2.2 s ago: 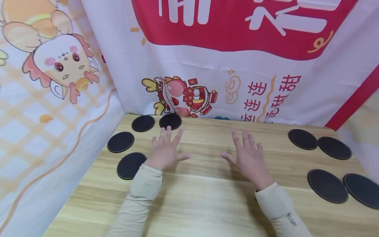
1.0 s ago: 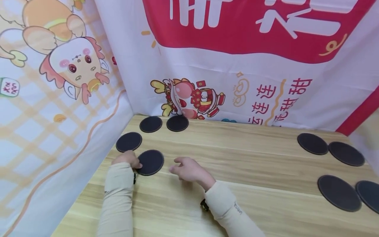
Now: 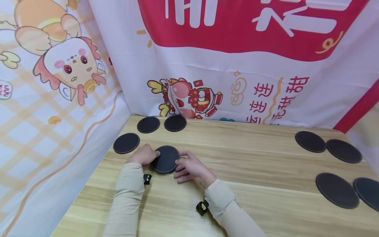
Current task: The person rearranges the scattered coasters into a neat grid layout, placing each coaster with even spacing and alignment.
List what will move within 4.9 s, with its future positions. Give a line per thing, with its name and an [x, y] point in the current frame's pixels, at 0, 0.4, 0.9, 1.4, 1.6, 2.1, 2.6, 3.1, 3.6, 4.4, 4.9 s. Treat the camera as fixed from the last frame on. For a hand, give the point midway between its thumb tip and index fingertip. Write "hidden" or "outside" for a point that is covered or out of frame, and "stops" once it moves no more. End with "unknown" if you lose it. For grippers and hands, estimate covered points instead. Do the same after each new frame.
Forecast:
round black coaster: [165, 159] [171, 152] [188, 134] [202, 131] [204, 132] [209, 136] [211, 137] [212, 140] [213, 142] stops
left hand: [154, 156] [158, 147] [175, 129] [190, 127] [192, 129] [196, 132] [197, 135] [198, 137] [200, 140] [201, 143] [201, 144]
right hand: [174, 158] [180, 150] [197, 135] [210, 131] [212, 132] [217, 135] [218, 136] [219, 138] [220, 141] stops

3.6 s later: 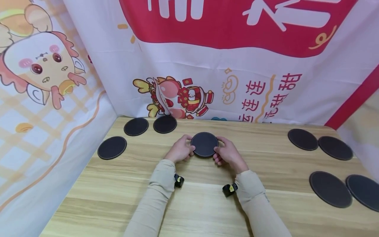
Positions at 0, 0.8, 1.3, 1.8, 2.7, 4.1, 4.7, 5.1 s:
round black coaster: [112, 147] [112, 147] [112, 147] [112, 147] [123, 152] [137, 156] [142, 149] [150, 146]
left hand: [191, 142] [192, 145] [192, 145] [190, 145] [132, 150] [125, 151] [125, 143] [135, 139]
right hand: [212, 142] [213, 144] [215, 143] [216, 144] [202, 145] [145, 151] [154, 144] [158, 144]

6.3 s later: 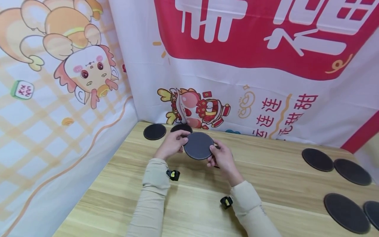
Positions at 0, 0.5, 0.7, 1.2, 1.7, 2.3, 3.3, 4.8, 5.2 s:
round black coaster: [198, 145] [217, 145] [222, 147] [234, 145] [246, 145] [249, 147] [249, 149] [247, 154] [247, 156]
left hand: [187, 136] [205, 139] [210, 140] [222, 139] [233, 139] [235, 140] [236, 145] [236, 152] [234, 154]
right hand: [207, 142] [226, 142] [231, 142] [243, 141] [255, 140] [256, 142] [258, 145] [255, 151] [255, 152]

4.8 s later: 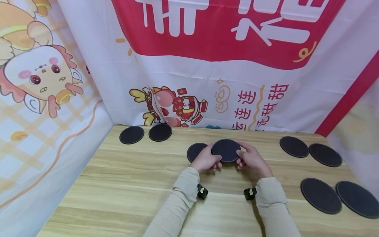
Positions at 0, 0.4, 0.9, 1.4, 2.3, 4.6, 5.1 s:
round black coaster: [321, 196] [321, 196] [321, 196] [321, 196] [321, 196] [298, 184] [291, 180]
left hand: [214, 149] [213, 151] [215, 154] [213, 155] [210, 154] [231, 170] [269, 171]
right hand: [234, 146] [234, 147] [236, 148] [235, 150] [234, 155] [288, 162] unknown

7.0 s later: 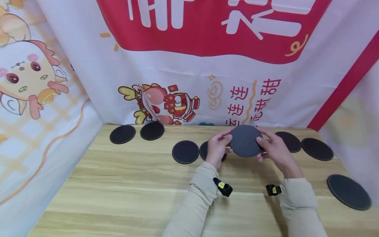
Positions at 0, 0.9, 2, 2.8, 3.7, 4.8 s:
round black coaster: [246, 140] [245, 144] [242, 142] [242, 143] [244, 151] [241, 152]
left hand: [229, 132] [231, 140] [229, 139] [229, 140] [233, 152] [246, 164]
right hand: [253, 132] [252, 137] [250, 137] [249, 138] [251, 144] [252, 151]

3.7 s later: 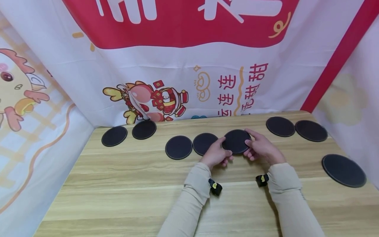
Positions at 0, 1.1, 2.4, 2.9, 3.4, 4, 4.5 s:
round black coaster: [236, 142] [233, 143] [225, 145] stops
round black coaster: [343, 170] [343, 170] [343, 170] hidden hidden [264, 164] [259, 149]
left hand: [226, 144] [238, 155] [232, 151] [234, 148] [241, 152] [247, 153] [241, 145]

